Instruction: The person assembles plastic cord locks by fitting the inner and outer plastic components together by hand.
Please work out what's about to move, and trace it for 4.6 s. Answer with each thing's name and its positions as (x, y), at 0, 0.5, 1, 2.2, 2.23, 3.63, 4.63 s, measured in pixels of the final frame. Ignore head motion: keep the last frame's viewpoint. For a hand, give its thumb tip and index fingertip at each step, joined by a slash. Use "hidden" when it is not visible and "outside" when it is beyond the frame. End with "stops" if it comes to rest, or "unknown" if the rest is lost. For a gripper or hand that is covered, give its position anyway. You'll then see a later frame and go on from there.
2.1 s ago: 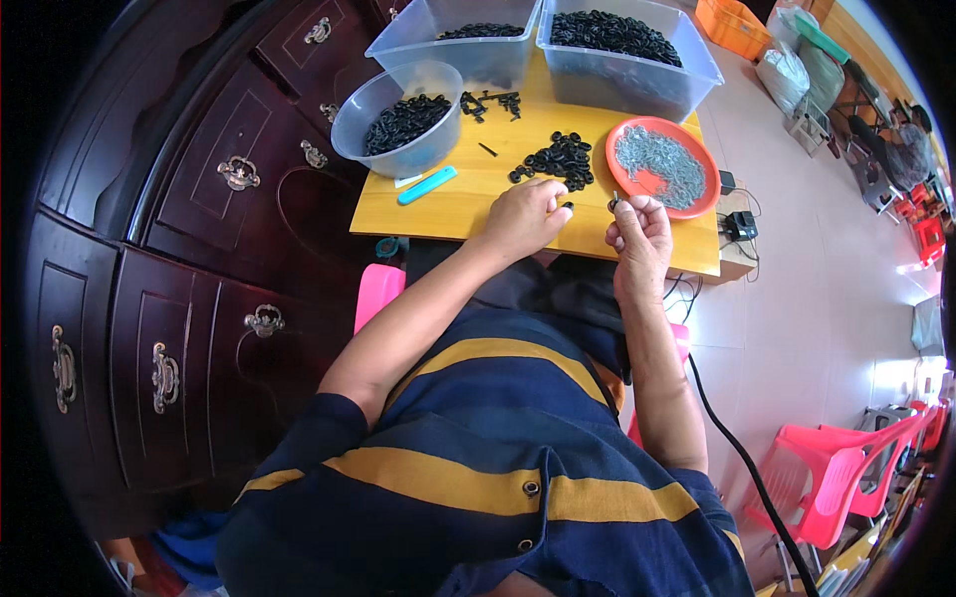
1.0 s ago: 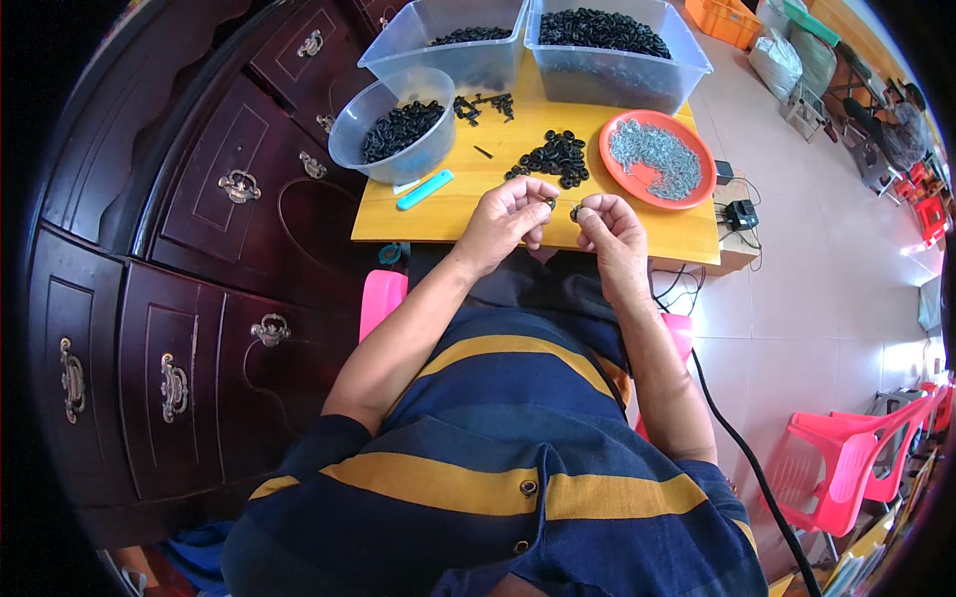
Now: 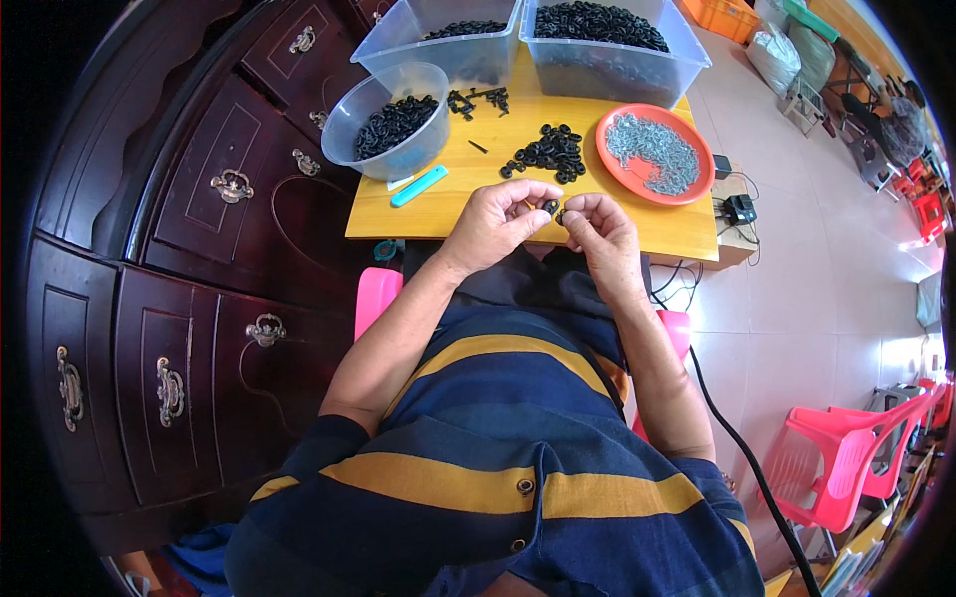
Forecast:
left hand: (545, 217)/(558, 196) (549, 220)/(559, 204) (551, 227)/(565, 211) (553, 226)/(556, 207) (553, 226)/(556, 207) (507, 163)/(511, 161) (522, 178)/(521, 173)
right hand: (567, 214)/(567, 207) (567, 214)/(568, 208) (563, 219)/(555, 218) (570, 210)/(561, 222) (570, 210)/(561, 222) (570, 232)/(560, 240) (528, 212)/(528, 210)

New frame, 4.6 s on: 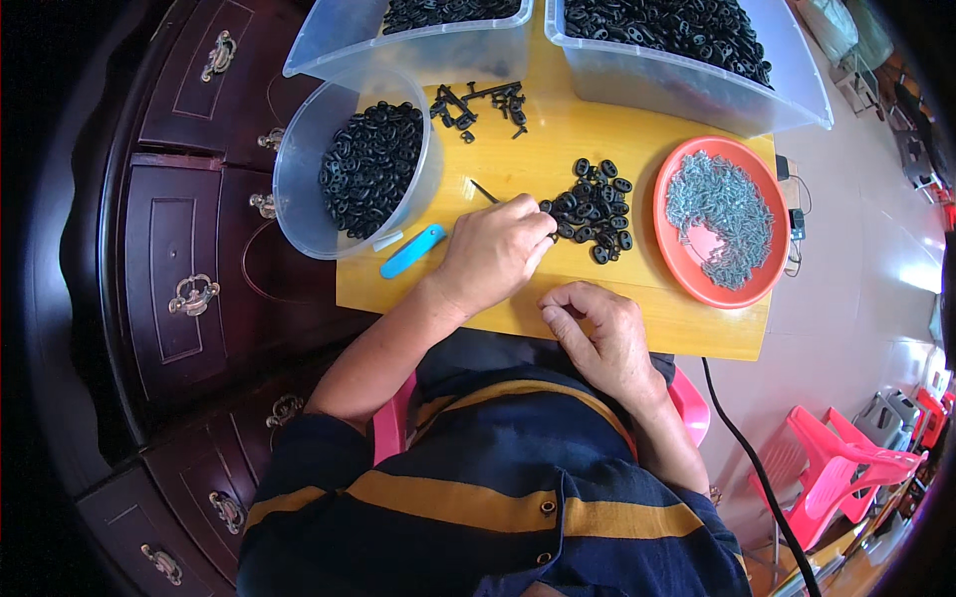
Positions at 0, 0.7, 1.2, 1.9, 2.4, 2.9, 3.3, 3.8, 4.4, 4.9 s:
small black cord lock plunger: (553, 236) (602, 267) (577, 351) (580, 349) (576, 334) (585, 331) (582, 329) (592, 306) (636, 256) (634, 269)
small metal spring: hidden hidden hidden hidden hidden hidden hidden (700, 235) (636, 248) hidden
left hand: (546, 241)/(544, 233) (590, 270)/(581, 264) (686, 230)/(689, 223) (704, 253)/(703, 246) (701, 253)/(704, 245) (706, 242)/(707, 232) (693, 251)/(693, 244) (692, 224)/(693, 217) (625, 248)/(655, 228) (630, 267)/(665, 230)
right hand: (553, 311)/(553, 303) (604, 279)/(598, 269) (583, 361)/(579, 353) (585, 356)/(569, 345) (584, 338)/(566, 326) (593, 334)/(574, 325) (591, 332)/(573, 320) (604, 293)/(585, 295) (645, 265)/(634, 256) (643, 268)/(634, 271)

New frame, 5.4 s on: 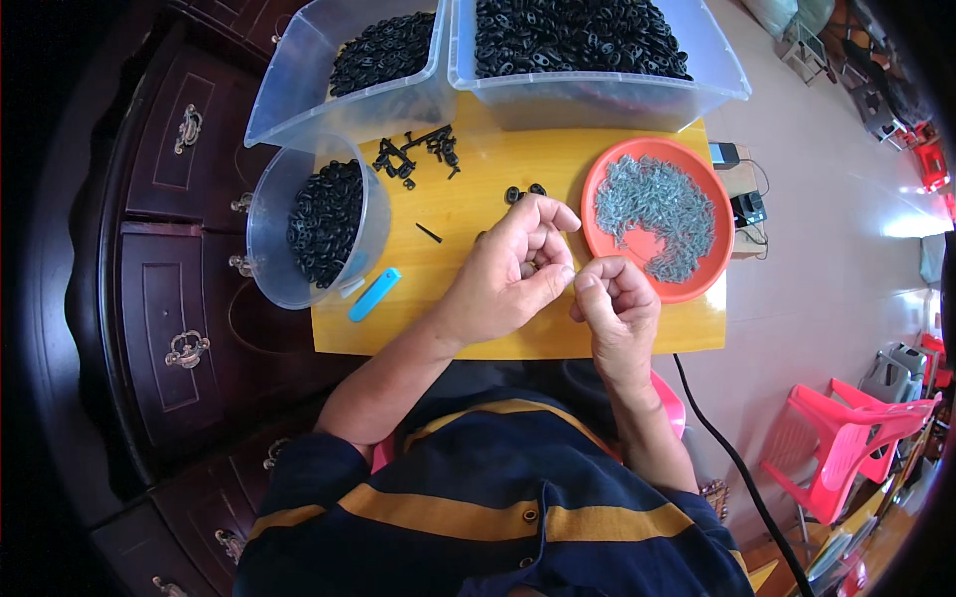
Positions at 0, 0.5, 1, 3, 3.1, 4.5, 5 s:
small black cord lock plunger: (577, 276) (587, 271) (597, 266) (569, 281) (569, 280) (623, 255) (602, 265)
small metal spring: hidden hidden hidden (565, 270) (565, 269) (620, 246) (597, 256)
left hand: (569, 269)/(573, 228) (540, 263)/(543, 230) (552, 262)/(547, 224) (553, 274)/(557, 244) (553, 274)/(557, 243) (516, 278)/(518, 266) (536, 274)/(540, 250)
right hand: (583, 278)/(582, 280) (655, 245)/(656, 251) (606, 263)/(600, 250) (574, 287)/(572, 273) (573, 287)/(572, 272) (629, 262)/(628, 242) (609, 269)/(607, 246)

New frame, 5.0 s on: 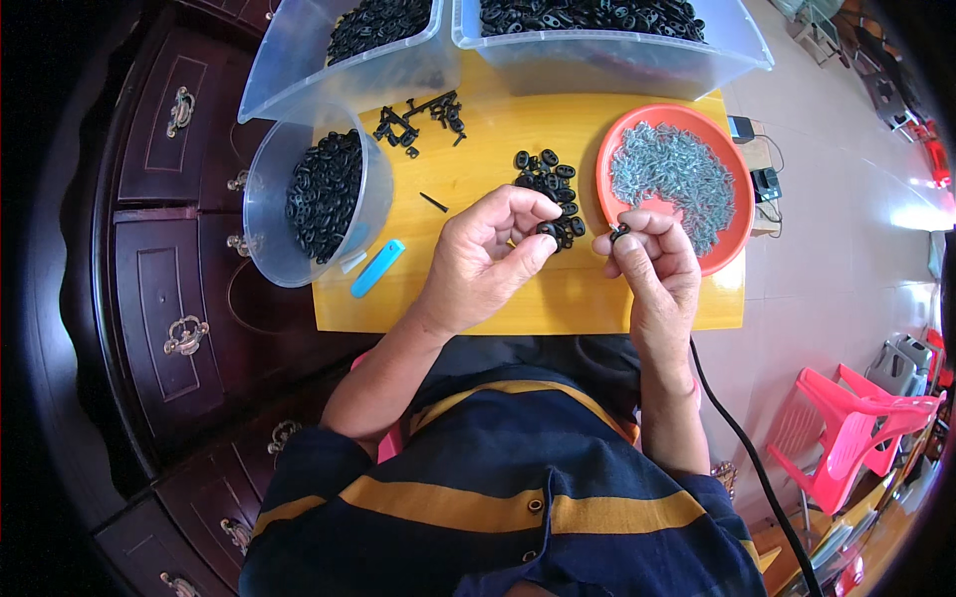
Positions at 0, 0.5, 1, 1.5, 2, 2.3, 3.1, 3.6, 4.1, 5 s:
small black cord lock plunger: (618, 234) (621, 233) (637, 226) (635, 224) (591, 245) (586, 247) (603, 239) (603, 238) (591, 244) (585, 247)
small metal spring: (614, 225) (615, 225) (636, 214) (634, 214) hidden hidden hidden hidden hidden hidden
black oval cord lock shell: (547, 231) (563, 241) (561, 238) (560, 236) (558, 234) (563, 236) (531, 217) (536, 213) (559, 235) (569, 239)
left hand: (549, 244)/(553, 218) (562, 254)/(569, 223) (629, 315)/(631, 304) (592, 281)/(598, 258) (565, 251)/(565, 216) (569, 254)/(567, 218) (540, 224)/(544, 205) (548, 223)/(554, 208) (558, 250)/(566, 215) (569, 260)/(577, 221)
right hand: (627, 239)/(624, 215) (627, 239)/(624, 215) (644, 234)/(643, 213) (645, 230)/(644, 210) (600, 251)/(595, 227) (595, 252)/(588, 230) (609, 246)/(604, 222) (609, 246)/(604, 222) (599, 249)/(595, 225) (593, 253)/(587, 231)

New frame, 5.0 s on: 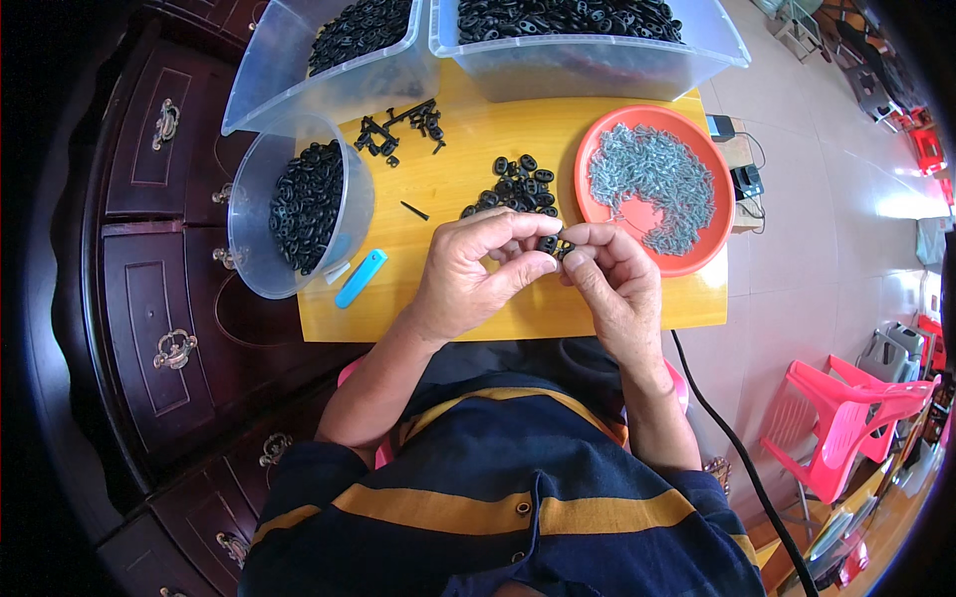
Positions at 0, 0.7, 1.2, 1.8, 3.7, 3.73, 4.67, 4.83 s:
black oval cord lock shell: (548, 243) (554, 254) (547, 259) (552, 252) (562, 250) stops
left hand: (549, 264)/(555, 225) (550, 266)/(566, 239) (534, 273)/(561, 253) (540, 266)/(569, 240) (568, 261)/(576, 238) (568, 261)/(576, 239) (567, 257)/(578, 235) (562, 256)/(571, 232)
right hand: (573, 256)/(566, 235) (559, 266)/(554, 254) (555, 273)/(548, 261) (567, 263)/(560, 253) (586, 248)/(572, 249) (586, 248)/(572, 250) unknown

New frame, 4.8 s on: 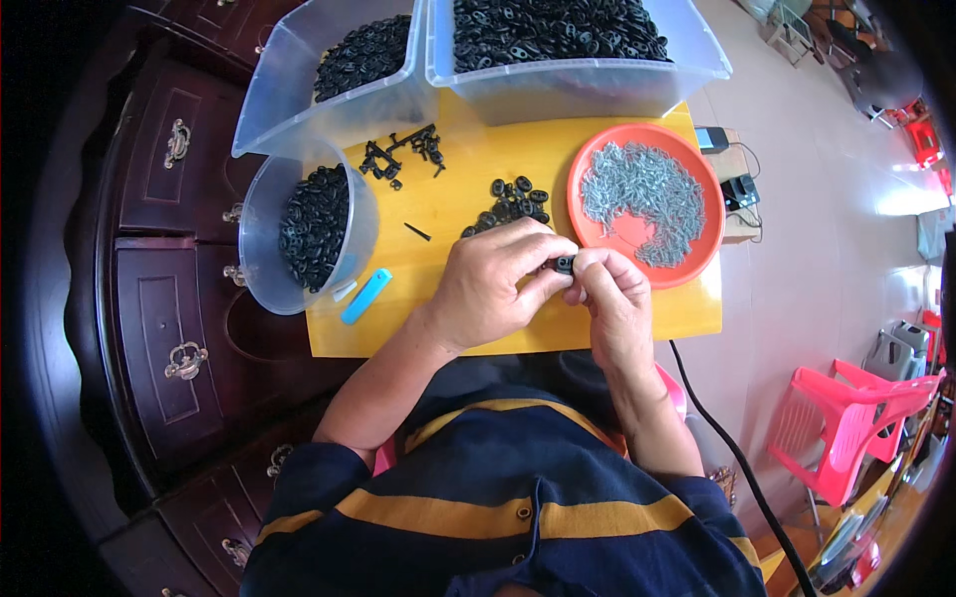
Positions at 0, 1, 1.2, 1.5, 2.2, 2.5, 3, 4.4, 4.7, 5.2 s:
small black cord lock plunger: hidden (465, 258) (465, 258) (465, 258) (525, 262) (557, 265) (567, 299) (566, 280) (584, 259) (574, 262)
small metal spring: hidden hidden hidden hidden hidden hidden hidden (582, 208) (563, 257) (568, 253)
left hand: (561, 275)/(568, 252) (359, 125)/(351, 75) (449, 230)/(454, 213) (470, 271)/(464, 257) (481, 256)/(479, 250) (544, 263)/(542, 261) (582, 233)/(581, 228) (578, 211)/(580, 206) (549, 260)/(558, 251) (561, 250)/(566, 248)
right hand: (584, 259)/(570, 267) (544, 292)/(537, 289) (543, 294)/(537, 291) (537, 303)/(533, 301) (531, 301)/(532, 297) (573, 267)/(555, 265) (576, 299)/(567, 289) (562, 287)/(558, 274) (587, 261)/(587, 248) (581, 263)/(585, 248)

